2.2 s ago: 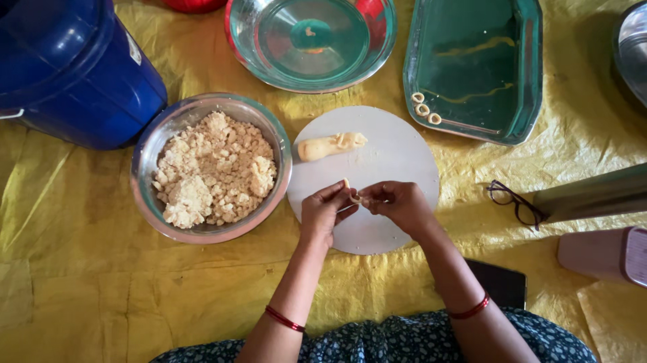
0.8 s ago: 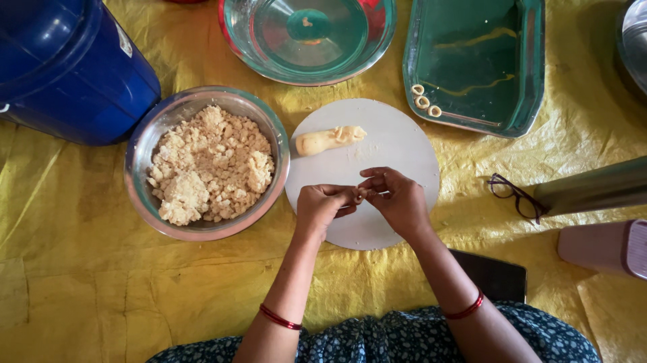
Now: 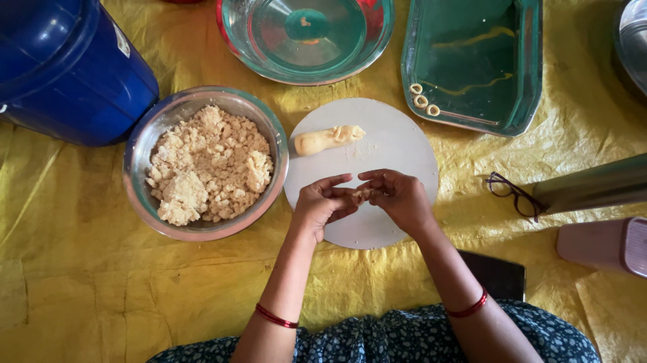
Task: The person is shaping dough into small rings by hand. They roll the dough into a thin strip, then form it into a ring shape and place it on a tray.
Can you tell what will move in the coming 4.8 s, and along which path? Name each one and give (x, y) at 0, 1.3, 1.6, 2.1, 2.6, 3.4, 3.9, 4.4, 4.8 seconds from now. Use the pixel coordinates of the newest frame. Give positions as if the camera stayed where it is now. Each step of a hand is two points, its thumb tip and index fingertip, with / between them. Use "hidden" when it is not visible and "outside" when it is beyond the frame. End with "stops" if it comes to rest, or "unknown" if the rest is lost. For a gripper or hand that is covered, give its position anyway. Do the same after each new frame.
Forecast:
small dough ring: (360, 196) (360, 198) (361, 199) (361, 195) (418, 133) (430, 88) stops
left hand: (354, 199)/(351, 180) (355, 201)/(349, 181) (354, 198)/(350, 180) (349, 193)/(351, 179) (342, 182)/(346, 180) (340, 180)/(343, 177) (338, 179)/(342, 176) (335, 177)/(338, 163) (344, 144)/(349, 118)
right hand: (367, 194)/(363, 177) (365, 193)/(364, 179) (367, 192)/(364, 178) (366, 194)/(363, 185) (427, 132)/(426, 124) (437, 87)/(434, 81) (428, 76)/(428, 72) (358, 145)/(356, 128) (355, 143)/(351, 131)

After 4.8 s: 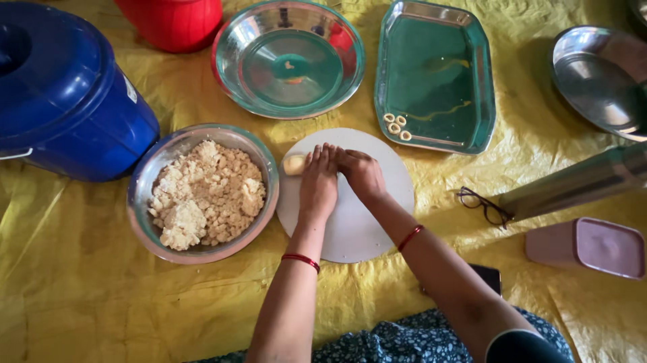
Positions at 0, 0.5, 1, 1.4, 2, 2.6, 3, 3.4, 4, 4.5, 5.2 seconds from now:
small piece of dough: hidden (356, 149) (356, 213) hidden hidden (335, 229) (350, 210) (351, 217) hidden hidden hidden
left hand: (330, 167)/(333, 145) (330, 162)/(330, 142) (321, 178)/(357, 152) (338, 191)/(385, 175) (299, 197)/(320, 167) (286, 210)/(322, 184) (312, 195)/(320, 183) (342, 215)/(345, 211) (321, 198)/(321, 192) stops
right hand: (339, 166)/(336, 156) (355, 152)/(354, 148) (351, 207)/(369, 172) (362, 193)/(393, 163) (345, 249)/(353, 206) (351, 217)/(346, 193) (351, 212)/(350, 203) (354, 218)/(348, 208) (337, 246)/(359, 202) (326, 241)/(346, 194) (324, 239)/(341, 191)

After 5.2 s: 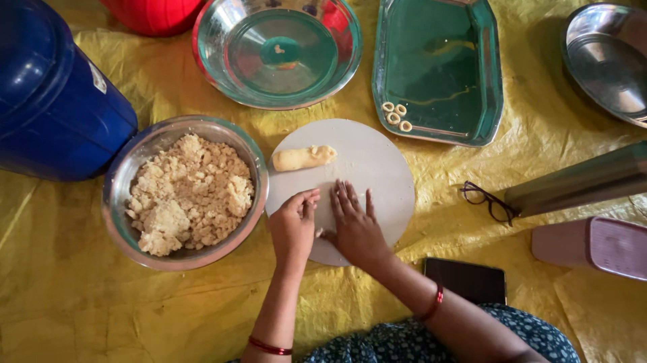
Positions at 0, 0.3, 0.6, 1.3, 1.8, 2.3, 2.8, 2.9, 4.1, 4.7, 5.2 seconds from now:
small piece of dough: hidden (350, 203) (347, 203) (346, 204) (344, 197) (344, 200) (347, 199) (347, 205) (340, 196) stops
left hand: (312, 201)/(316, 194) (308, 209)/(317, 195) (333, 224)/(337, 191) (320, 227)/(336, 190) (320, 231)/(334, 195) (316, 236)/(329, 192) (313, 241)/(326, 197) (315, 240)/(325, 197) (316, 231)/(326, 189) (316, 233)/(325, 192) (317, 216)/(321, 186)
right hand: (316, 241)/(335, 190) (325, 242)/(335, 207) (370, 226)/(353, 195) (364, 228)/(353, 198) (367, 224)/(354, 192) (371, 228)/(362, 195) (375, 222)/(370, 190) (375, 224)/(372, 192) (364, 223)/(350, 191) (358, 226)/(345, 194) (351, 221)/(339, 191)

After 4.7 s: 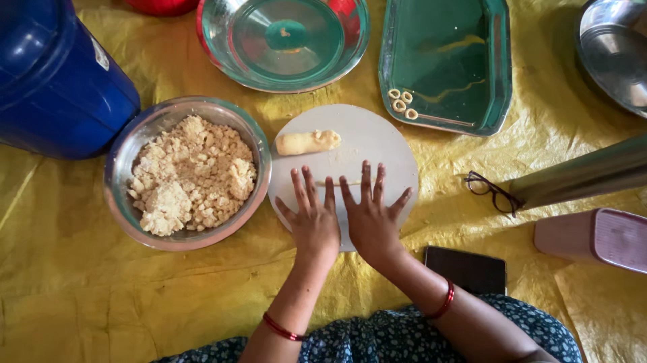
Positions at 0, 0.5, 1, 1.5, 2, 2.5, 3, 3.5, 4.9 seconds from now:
left hand: (318, 223)/(327, 182) (319, 205)/(324, 176) (317, 215)/(324, 178) (319, 219)/(325, 186) (310, 219)/(319, 182) (309, 220)/(314, 183) (325, 215)/(332, 179) (316, 213)/(322, 183) (336, 205)/(345, 177)

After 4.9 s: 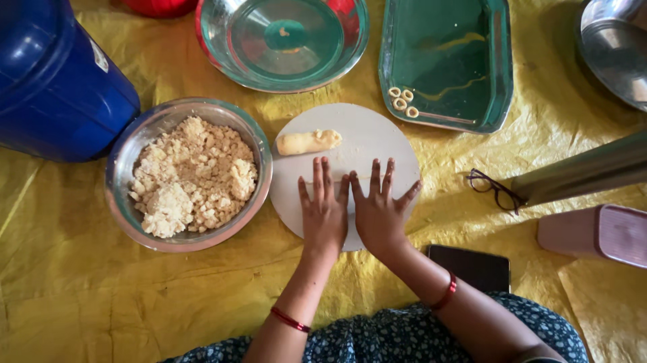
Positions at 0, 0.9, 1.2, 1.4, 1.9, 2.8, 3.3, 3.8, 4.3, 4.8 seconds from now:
small piece of dough: (350, 180) (350, 183) (353, 185) (350, 172) (339, 175) (339, 188) (350, 195) (347, 192) (350, 187) (351, 185)
left hand: (336, 201)/(344, 172) (315, 201)/(321, 170) (311, 202)/(321, 169) (305, 199)/(315, 168) (304, 195)/(301, 166) (302, 197)/(297, 169) (312, 227)/(307, 191) (316, 218)/(327, 181) (328, 211)/(344, 179) (327, 209)/(334, 178)
right hand: (364, 203)/(354, 174) (391, 199)/(385, 168) (393, 202)/(390, 172) (388, 194)/(380, 161) (363, 200)/(347, 170) (354, 212)/(338, 182) (386, 201)/(380, 173) (368, 216)/(357, 185) (363, 213)/(356, 183) (372, 212)/(367, 181)

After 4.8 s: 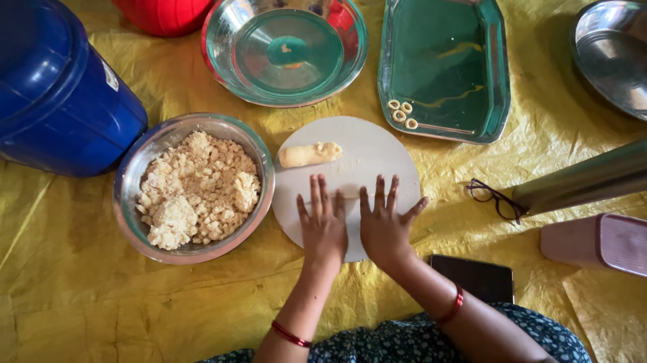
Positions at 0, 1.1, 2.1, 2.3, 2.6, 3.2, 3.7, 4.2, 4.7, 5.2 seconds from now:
small piece of dough: (353, 194) (357, 198) (338, 199) (340, 200) (339, 201) (337, 196) (335, 194) (337, 196) (339, 201) (338, 205)
left hand: (329, 218)/(336, 187) (321, 215)/(336, 184) (329, 206)/(330, 198) (329, 205)/(330, 199) (340, 202)/(333, 201) (312, 184)/(315, 181) (316, 186)/(321, 183) (327, 194)/(331, 190) (329, 198)/(333, 200) (331, 202)/(330, 187)
right hand: (374, 221)/(369, 190) (403, 200)/(383, 177) (345, 202)/(345, 197) (345, 201)/(344, 200) (347, 202)/(346, 200) (344, 205)/(339, 196) (340, 199)/(337, 192) (343, 197)/(340, 188) (342, 200)/(340, 185) (345, 198)/(341, 182)

